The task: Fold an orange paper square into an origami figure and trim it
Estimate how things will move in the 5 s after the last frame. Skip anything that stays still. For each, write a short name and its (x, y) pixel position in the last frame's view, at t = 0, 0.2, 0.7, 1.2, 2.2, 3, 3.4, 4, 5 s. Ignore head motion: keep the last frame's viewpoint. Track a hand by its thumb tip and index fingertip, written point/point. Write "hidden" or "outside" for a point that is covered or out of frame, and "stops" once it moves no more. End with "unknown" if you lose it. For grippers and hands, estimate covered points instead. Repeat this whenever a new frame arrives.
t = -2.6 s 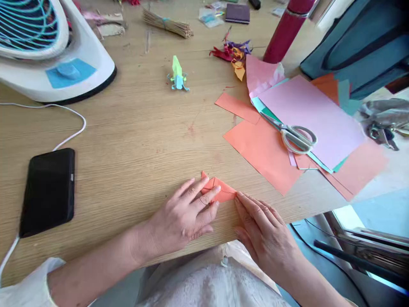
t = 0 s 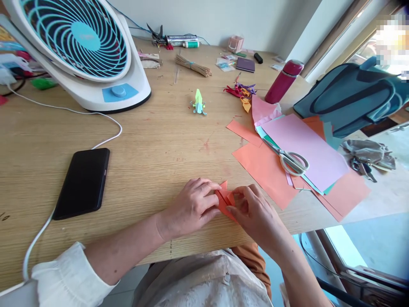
folded orange origami paper: (226, 200) (223, 198) (227, 187) (213, 162) (206, 159) (204, 160) (209, 175) (211, 169) (211, 168)
left hand: (219, 207)/(217, 207) (218, 207)/(216, 198) (225, 198)/(224, 190) (221, 167)/(216, 168) (212, 163)/(202, 172) (211, 159)/(198, 170) (214, 170)/(209, 179) (211, 163)/(221, 173) (208, 166)/(209, 170)
right hand: (232, 203)/(235, 199) (229, 210)/(233, 204) (220, 202)/(224, 200) unknown

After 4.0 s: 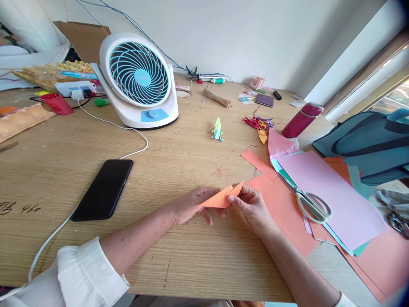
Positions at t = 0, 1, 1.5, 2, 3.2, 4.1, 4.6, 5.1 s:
folded orange origami paper: (222, 198) (222, 196) (226, 204) (227, 216) (229, 216) stops
left hand: (223, 193)/(231, 204) (219, 193)/(219, 197) (215, 201)/(218, 203) (217, 212)/(223, 217) (222, 227)/(233, 221) (224, 223)/(229, 227) (228, 217)/(227, 227) (225, 213)/(225, 223)
right hand: (228, 197)/(226, 199) (225, 197)/(226, 199) (228, 204)/(228, 201) (238, 212)/(237, 214) (243, 243)/(231, 231) (245, 235)/(235, 229) (245, 228)/(241, 234) (244, 226)/(245, 236)

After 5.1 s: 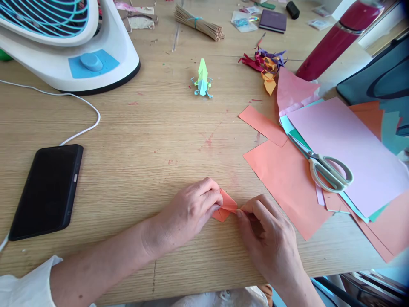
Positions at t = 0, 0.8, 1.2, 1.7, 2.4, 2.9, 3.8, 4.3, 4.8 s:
left hand: (218, 202)/(219, 213) (215, 202)/(217, 212) (221, 200)/(220, 208) (222, 199)/(220, 207) (225, 200)/(222, 206) (217, 198)/(221, 204) (218, 199)/(222, 202) (222, 201)/(224, 212) (221, 202)/(227, 207)
right hand: (243, 212)/(245, 224) (244, 207)/(247, 221) (244, 206)/(247, 218) (243, 203)/(246, 215) (248, 221)/(234, 210) (243, 225)/(229, 209) (243, 225)/(229, 209) (243, 224)/(232, 207) (244, 223)/(235, 205)

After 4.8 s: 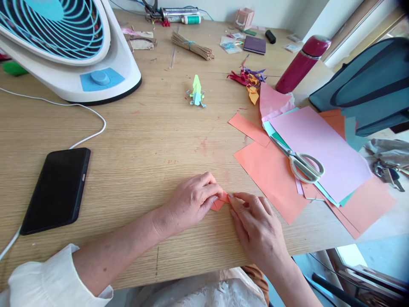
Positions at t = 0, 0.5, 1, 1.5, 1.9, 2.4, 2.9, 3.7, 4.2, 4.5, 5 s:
folded orange origami paper: (220, 201) (219, 201) (211, 187) (205, 181) (205, 185) (206, 187) (206, 188) (207, 190) (206, 189) (208, 189) (202, 181)
left hand: (215, 194)/(221, 199) (215, 199)/(215, 195) (217, 187)/(217, 187) (215, 180)/(213, 173) (216, 182)/(208, 187) (214, 183)/(205, 189) (212, 186)/(208, 191) (214, 187)/(204, 194) (215, 185)/(203, 192) (216, 187)/(211, 191) (210, 177)/(198, 185)
right hand: (236, 211)/(227, 196) (233, 204)/(231, 192) (216, 180)/(219, 186) (209, 174)/(215, 176) (209, 177)/(217, 180) (211, 179)/(221, 183) (217, 169)/(224, 186) (212, 177)/(222, 186) (210, 179)/(221, 184) (222, 164)/(223, 185) (204, 188)/(206, 190)

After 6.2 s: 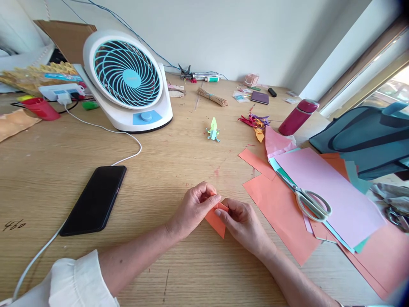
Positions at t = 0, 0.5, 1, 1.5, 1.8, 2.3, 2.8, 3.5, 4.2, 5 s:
folded orange origami paper: (217, 217) (219, 212) (224, 215) (225, 212) (224, 212) (224, 212) (227, 209) stops
left hand: (222, 194)/(214, 203) (218, 192)/(227, 196) (224, 199)/(222, 201) (224, 201)/(219, 202) (223, 201)/(221, 202) (223, 201)/(222, 201) (221, 200)/(231, 193) (220, 201)/(227, 201) (219, 199)/(223, 200) (223, 203)/(227, 204)
right hand: (216, 210)/(228, 221) (222, 203)/(228, 218) (224, 201)/(222, 214) (225, 199)/(220, 211) (226, 198)/(222, 213) (225, 199)/(221, 213) (229, 197)/(221, 207) (229, 196)/(223, 206) stops

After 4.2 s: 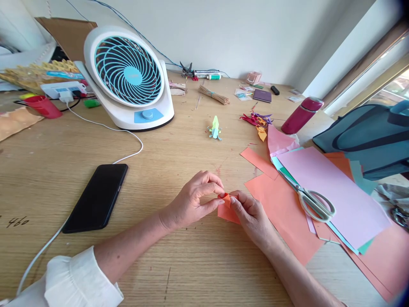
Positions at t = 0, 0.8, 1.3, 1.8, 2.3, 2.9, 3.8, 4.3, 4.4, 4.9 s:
folded orange origami paper: (227, 208) (229, 209) (228, 208) (225, 208) (224, 210) (223, 208) (240, 192) stops
left hand: (221, 198)/(225, 199) (225, 203)/(229, 203) (225, 200)/(221, 204) (221, 196)/(216, 200) (220, 202)/(219, 205) (218, 202)/(215, 206) (239, 195)/(241, 194) (244, 193)/(246, 195) stops
right hand: (230, 196)/(224, 206) (231, 196)/(226, 207) (231, 196)/(224, 206) (222, 205)/(223, 211) (220, 210)/(216, 203) (220, 207)/(225, 212) (238, 195)/(236, 202) stops

